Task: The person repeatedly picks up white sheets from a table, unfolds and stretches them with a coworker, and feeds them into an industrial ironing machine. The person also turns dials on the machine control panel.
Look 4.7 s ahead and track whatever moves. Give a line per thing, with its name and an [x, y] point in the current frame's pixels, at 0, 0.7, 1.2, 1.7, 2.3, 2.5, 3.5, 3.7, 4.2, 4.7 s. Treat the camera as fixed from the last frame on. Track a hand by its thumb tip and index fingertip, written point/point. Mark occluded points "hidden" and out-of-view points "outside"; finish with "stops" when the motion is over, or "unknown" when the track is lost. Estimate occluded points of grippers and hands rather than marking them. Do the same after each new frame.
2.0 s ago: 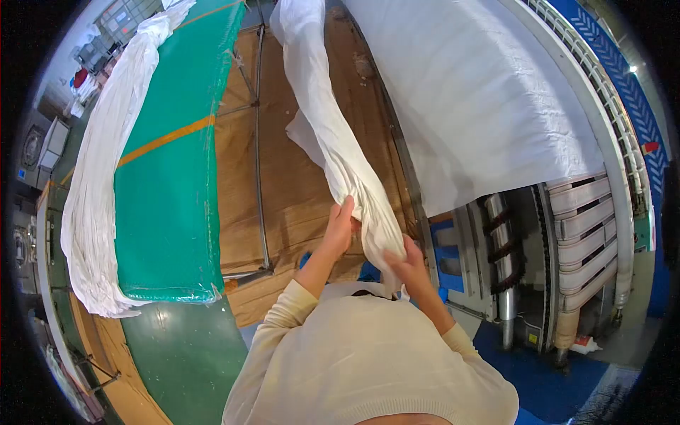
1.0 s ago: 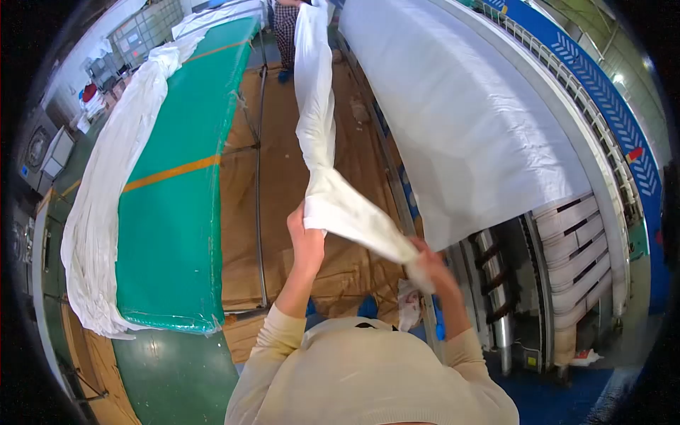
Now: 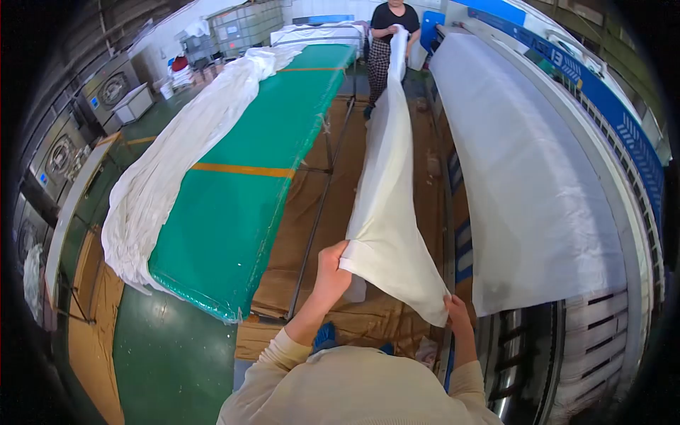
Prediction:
white sheet: [388, 191] [440, 218] [484, 232] [488, 236] [494, 227] [504, 222] [524, 201] [521, 204] [495, 205] [495, 205]
left hand: [353, 255]/[360, 249] [388, 328]/[387, 321] [427, 340]/[421, 331] [433, 339]/[425, 332] [437, 340]/[432, 332] [443, 342]/[439, 333] [490, 321]/[488, 313] [477, 346]/[474, 336] [439, 325]/[433, 321] [347, 333]/[338, 337]
right hand: [446, 294]/[441, 293] [566, 246]/[562, 258] [605, 293]/[603, 296] [603, 297]/[602, 301] [603, 298]/[604, 304] [608, 295]/[610, 300] [609, 284]/[616, 278] [613, 282]/[621, 276] [560, 297]/[562, 290] [523, 282]/[528, 274]

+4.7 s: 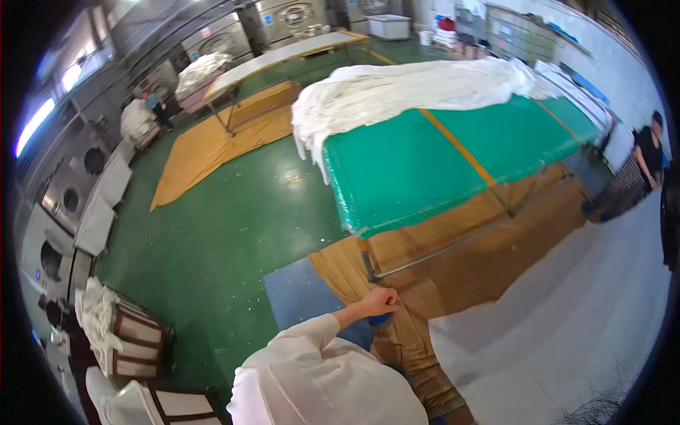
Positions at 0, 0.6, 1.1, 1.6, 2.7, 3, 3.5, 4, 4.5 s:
green padded table: [441, 143] [407, 135] [399, 146] [402, 145] [397, 133] [397, 125] [417, 107] [389, 84] [481, 128]
left hand: [395, 308]/[387, 303] [348, 199]/[335, 206] [346, 197]/[338, 201] [348, 198]/[340, 205] [358, 210]/[351, 217] [380, 212]/[372, 218] [453, 236]/[452, 243] [289, 277]/[294, 281] [302, 307]/[303, 311]
right hand: outside/[524, 424] [432, 275]/[422, 275] [380, 210]/[383, 220] [381, 208]/[382, 215] [395, 215]/[394, 219] [433, 233]/[436, 226] [468, 212]/[478, 207] [414, 153]/[421, 148] [446, 194]/[479, 188]

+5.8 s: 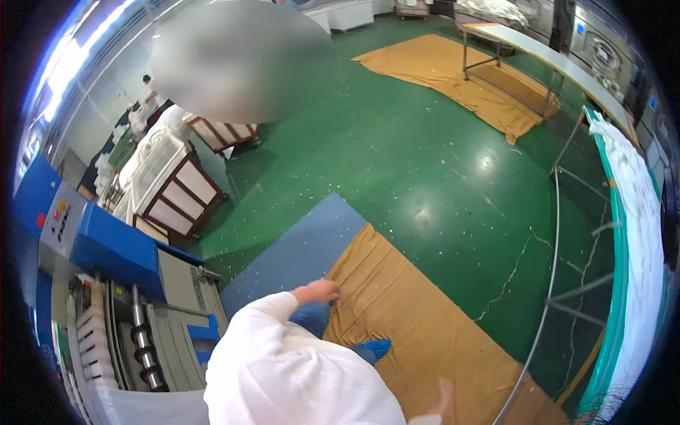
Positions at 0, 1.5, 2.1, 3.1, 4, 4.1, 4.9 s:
green padded table: [622, 266] [622, 266] [589, 200] [607, 164] [638, 184] [638, 181] [631, 152]
white sheet: hidden hidden hidden [623, 238] [623, 238] [623, 238] [639, 321]
left hand: [339, 297]/[338, 294] [301, 309]/[300, 315] [337, 294]/[336, 299] [457, 113]/[449, 120] [456, 114]/[440, 119] [455, 113]/[438, 119] [455, 105]/[443, 116]
right hand: [443, 381]/[443, 379] [556, 188]/[541, 200] [562, 198]/[558, 196] [579, 259]/[572, 268] [585, 276]/[597, 295] [584, 278]/[598, 295] unknown

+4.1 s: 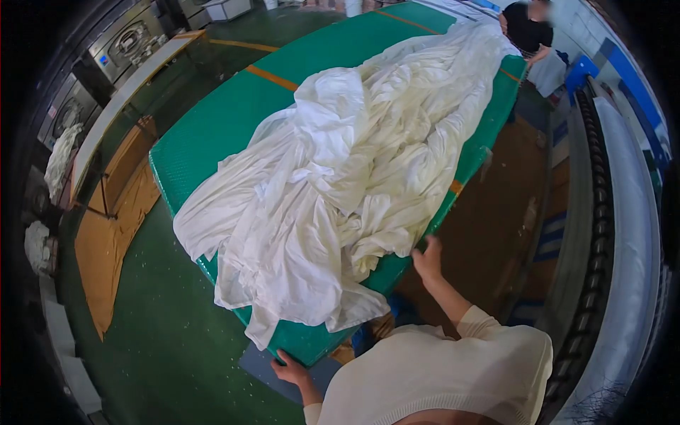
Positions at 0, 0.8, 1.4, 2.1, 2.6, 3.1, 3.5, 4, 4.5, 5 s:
green padded table: [329, 143] [320, 163] [343, 163] [334, 168] [329, 162] [337, 146] [354, 144] [373, 165] stops
white sheet: hidden hidden hidden hidden hidden [371, 230] [478, 202] [564, 303] [585, 362] [574, 370]
white sheet: [335, 117] [428, 138] [397, 159] [364, 148] [295, 151] [331, 127] stops
left hand: [279, 353]/[279, 360] [277, 356]/[279, 359] [279, 354]/[278, 354] [282, 356]/[279, 357] [282, 353]/[279, 356] [283, 357]/[281, 357] [287, 355]/[281, 357] [389, 349]/[376, 339] [522, 327]/[527, 320] outside
right hand: [409, 253]/[421, 236] [532, 233]/[535, 215] [399, 285]/[392, 265] [376, 236]/[404, 212] [188, 226]/[174, 206] [334, 222]/[342, 223] [536, 318]/[529, 303] [563, 358]/[562, 352] outside [525, 408]/[523, 403]

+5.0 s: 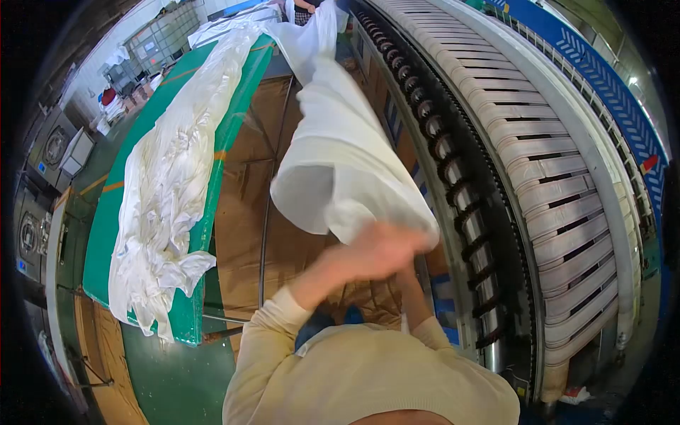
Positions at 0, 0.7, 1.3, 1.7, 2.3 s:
white sheet: [340, 154] [282, 183] [281, 183] [259, 201] [276, 195]
left hand: [385, 241]/[395, 235] [336, 317]/[345, 312] [289, 280]/[305, 292] [298, 265]/[323, 279] [260, 254]/[265, 260]
right hand: [399, 244]/[393, 242] [307, 235]/[306, 220] [302, 239]/[301, 243] [266, 302]/[271, 299] [297, 305]/[298, 306]

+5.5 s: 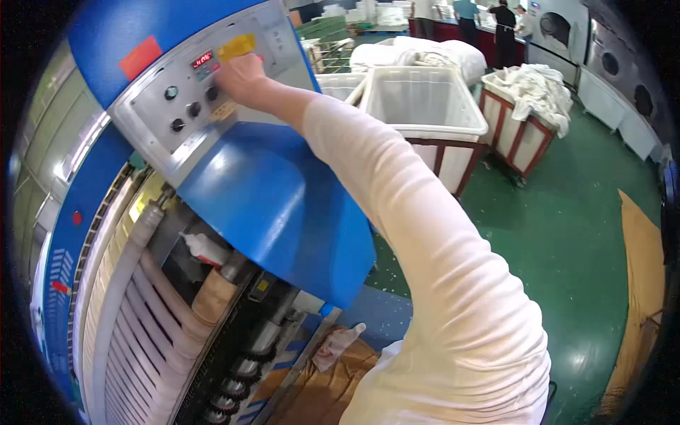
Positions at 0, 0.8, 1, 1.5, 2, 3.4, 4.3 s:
black control dial: [226, 81] [227, 104] hidden hidden hidden hidden hidden
left hand: [270, 424]/[266, 423] outside outside unknown
right hand: [228, 84]/[231, 82] [183, 338]/[200, 329] [230, 417]/[238, 413] outside outside outside outside

